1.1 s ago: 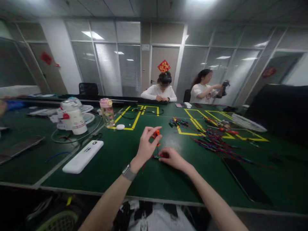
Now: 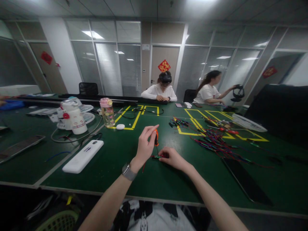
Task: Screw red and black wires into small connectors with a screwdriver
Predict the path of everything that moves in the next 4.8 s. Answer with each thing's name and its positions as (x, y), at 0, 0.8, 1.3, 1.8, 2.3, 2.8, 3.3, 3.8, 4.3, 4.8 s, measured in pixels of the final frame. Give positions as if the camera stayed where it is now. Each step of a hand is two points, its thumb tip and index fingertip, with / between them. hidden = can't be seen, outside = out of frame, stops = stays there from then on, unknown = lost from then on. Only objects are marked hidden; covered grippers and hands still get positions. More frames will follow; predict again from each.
orange-handled screwdriver: (156, 139) (158, 139) (159, 140) (160, 139) (163, 138) (160, 140) stops
left hand: (156, 132)/(160, 127) (161, 135)/(162, 131) (161, 135)/(164, 129) (161, 133)/(166, 125) (168, 134)/(171, 129) (164, 134)/(166, 130) stops

